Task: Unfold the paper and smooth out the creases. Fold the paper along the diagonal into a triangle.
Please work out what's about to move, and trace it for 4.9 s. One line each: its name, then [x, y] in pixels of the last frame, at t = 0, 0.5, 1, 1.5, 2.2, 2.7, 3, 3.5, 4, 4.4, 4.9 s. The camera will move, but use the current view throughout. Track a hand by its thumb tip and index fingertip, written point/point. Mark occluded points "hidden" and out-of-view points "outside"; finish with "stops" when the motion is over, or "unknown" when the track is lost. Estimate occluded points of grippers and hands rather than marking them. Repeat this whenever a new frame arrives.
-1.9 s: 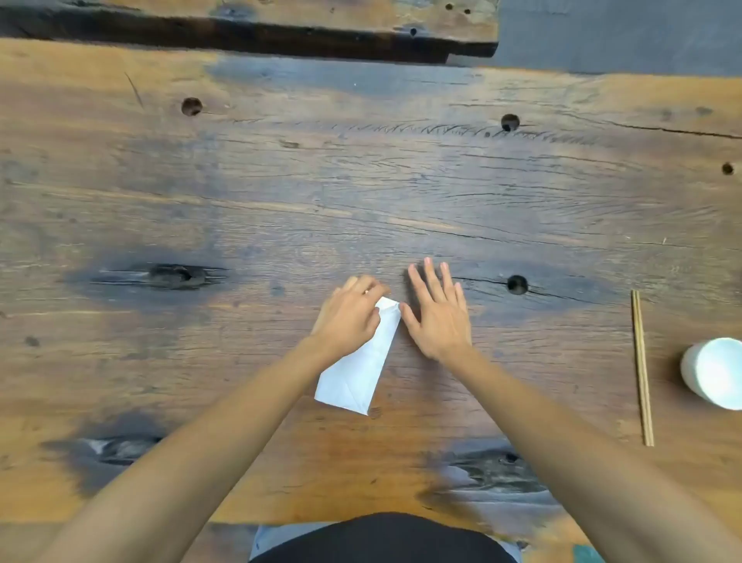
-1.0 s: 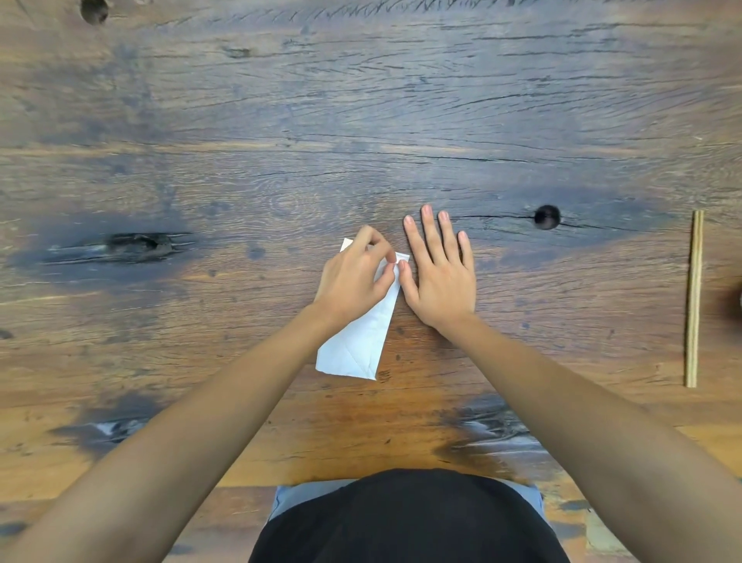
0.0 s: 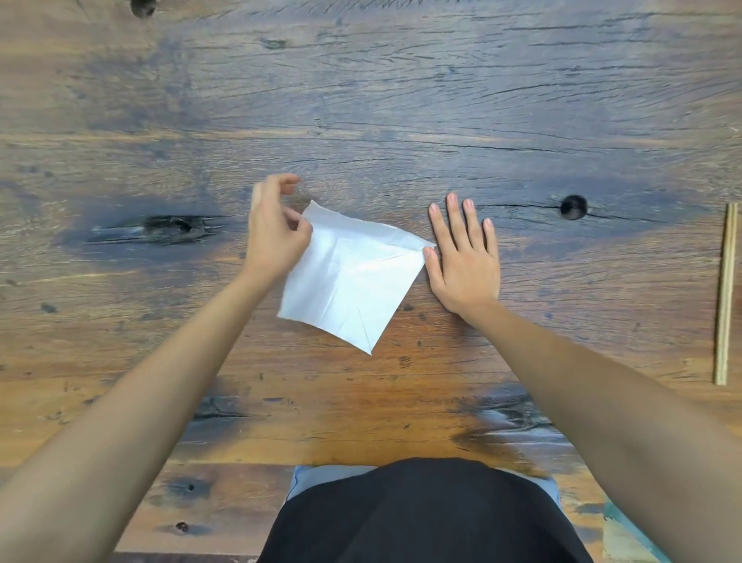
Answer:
white paper napkin: [352, 275] [352, 262] [378, 250] [378, 250] [380, 249] [383, 243] [394, 232] stops
left hand: [298, 221]/[296, 183] [380, 298]/[393, 241] [408, 249]/[397, 199] [351, 284]/[348, 198] [336, 311]/[341, 189] [379, 240]/[368, 193] [382, 233]/[368, 189] [347, 227]/[326, 185] [348, 191]/[314, 172] [342, 199]/[335, 186] [355, 202]/[344, 187]
right hand: [433, 245]/[441, 205] [433, 245]/[442, 204] [430, 247]/[446, 202] [411, 303]/[423, 216] [425, 317]/[419, 216] [393, 250]/[411, 207] [403, 235]/[420, 190] [439, 227]/[463, 182] [459, 287]/[497, 244] stops

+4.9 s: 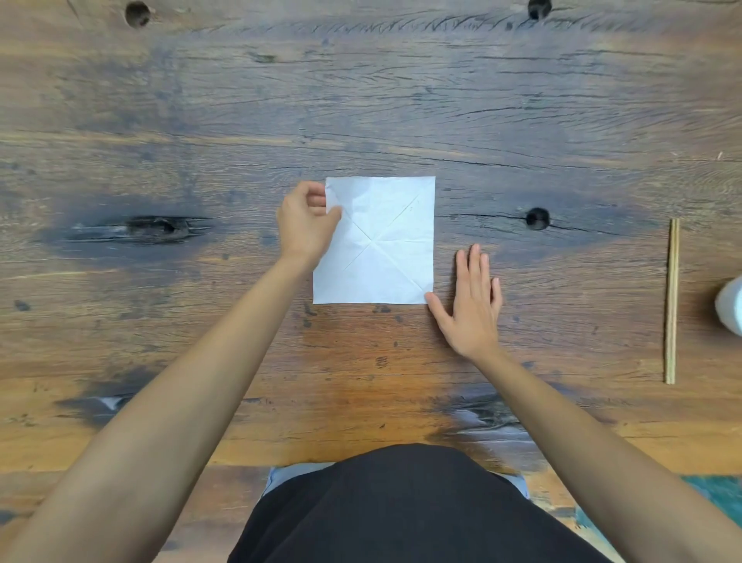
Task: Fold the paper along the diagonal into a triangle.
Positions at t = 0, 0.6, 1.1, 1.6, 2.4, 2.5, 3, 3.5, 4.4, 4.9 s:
white paper napkin: [374, 241] [399, 254] stops
left hand: [335, 208]/[326, 194] [405, 279]/[412, 274] [419, 298]/[421, 293] [415, 300]/[416, 298] [414, 299]/[413, 299] [413, 301]/[412, 299] [410, 299]/[408, 300] [409, 299]/[406, 299] stops
right hand: [431, 292]/[465, 253] [431, 293]/[464, 252] [436, 314]/[463, 253] [436, 314]/[463, 253] [433, 290]/[462, 250] [433, 291]/[462, 250] [432, 290]/[462, 250] [430, 290]/[461, 250] [431, 288]/[461, 250] [425, 297]/[462, 250]

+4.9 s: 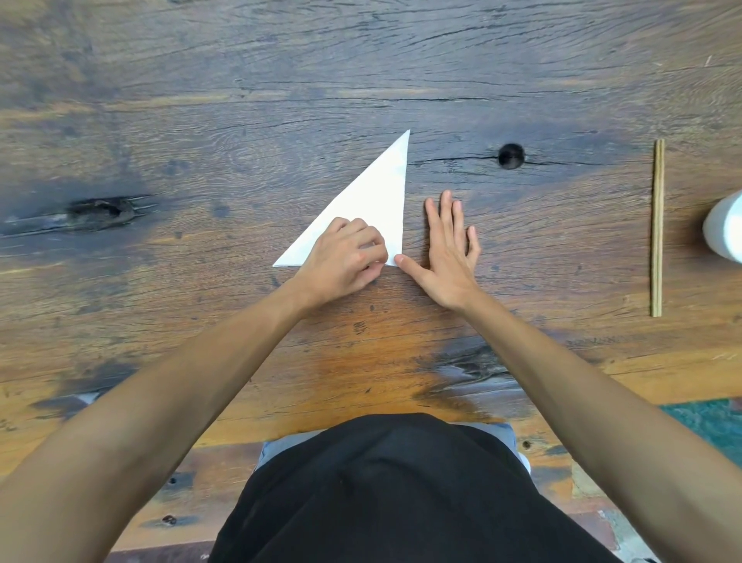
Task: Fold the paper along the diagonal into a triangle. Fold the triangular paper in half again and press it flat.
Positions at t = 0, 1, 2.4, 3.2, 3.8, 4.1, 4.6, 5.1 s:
left hand: [378, 261]/[373, 263] [288, 297]/[304, 257] [376, 256]/[292, 231] [375, 255]/[294, 234] [374, 261]/[293, 237] [325, 274]/[270, 254] [336, 268]/[332, 229] [356, 253]/[348, 222]
right hand: [396, 255]/[432, 200] [395, 261]/[431, 201] [395, 260]/[430, 202] [408, 173]/[405, 131] [357, 216]/[343, 175] [387, 177]/[384, 134] [401, 187]/[388, 131] [403, 170]/[402, 161]

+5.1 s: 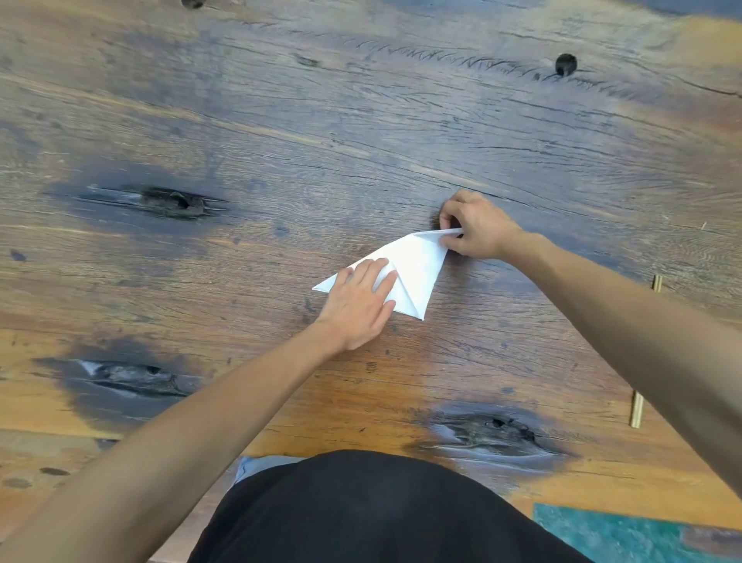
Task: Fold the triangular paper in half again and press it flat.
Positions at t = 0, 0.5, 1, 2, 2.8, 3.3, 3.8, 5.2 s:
white paper napkin: [401, 269] [428, 236] [398, 256] stops
left hand: [391, 300]/[389, 271] [415, 281]/[414, 241] [356, 299]/[354, 275] [352, 296]/[349, 283] [354, 297]/[358, 277] [357, 300]/[361, 282] [401, 244]/[397, 214] [392, 268]/[396, 230]
right hand: [448, 241]/[449, 234] [446, 192]/[451, 165] [404, 267]/[397, 262] [371, 291]/[370, 281] [386, 267]/[388, 251] [398, 246]/[403, 225] [405, 254]/[409, 224] [414, 273]/[412, 234]

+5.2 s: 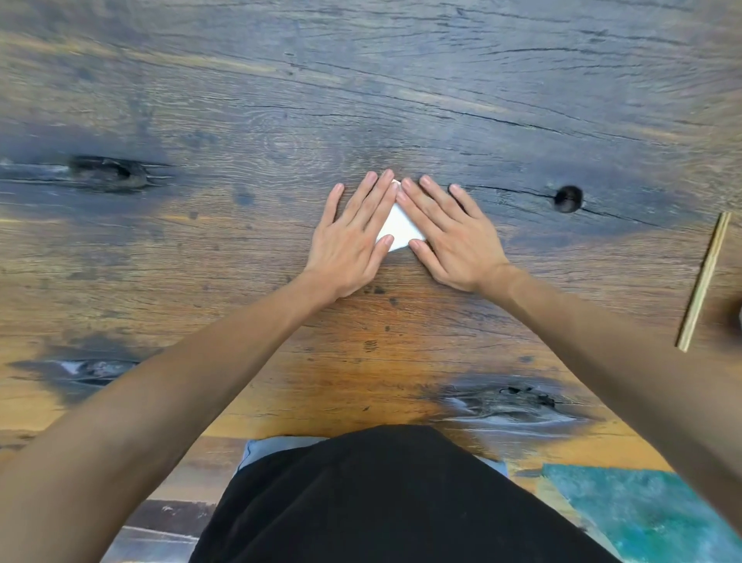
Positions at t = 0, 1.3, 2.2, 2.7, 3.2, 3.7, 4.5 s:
white paper napkin: [400, 226] [399, 210] [396, 217] [393, 222] [420, 240] [508, 305] [646, 336]
left hand: [386, 231]/[387, 183] [373, 225]/[361, 186] [379, 235]/[370, 190] [378, 237]/[363, 177] [393, 231]/[394, 236] [456, 297]/[458, 290] [635, 279]/[639, 286]
right hand: [414, 234]/[409, 186] [423, 197]/[428, 158] [409, 203]/[414, 186] [398, 197]/[407, 182] [431, 232]/[439, 227] [545, 298]/[554, 296] [679, 353]/[674, 354]

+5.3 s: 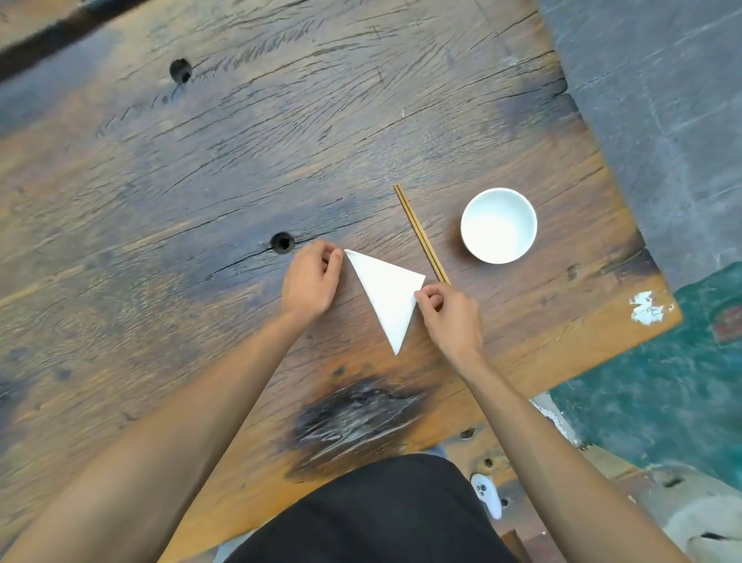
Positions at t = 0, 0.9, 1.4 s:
left hand: [337, 251]/[339, 256] [364, 284]/[357, 247] [345, 268]/[330, 230]
right hand: [421, 291]/[422, 297] [394, 317]/[403, 277] [401, 340]/[411, 294]

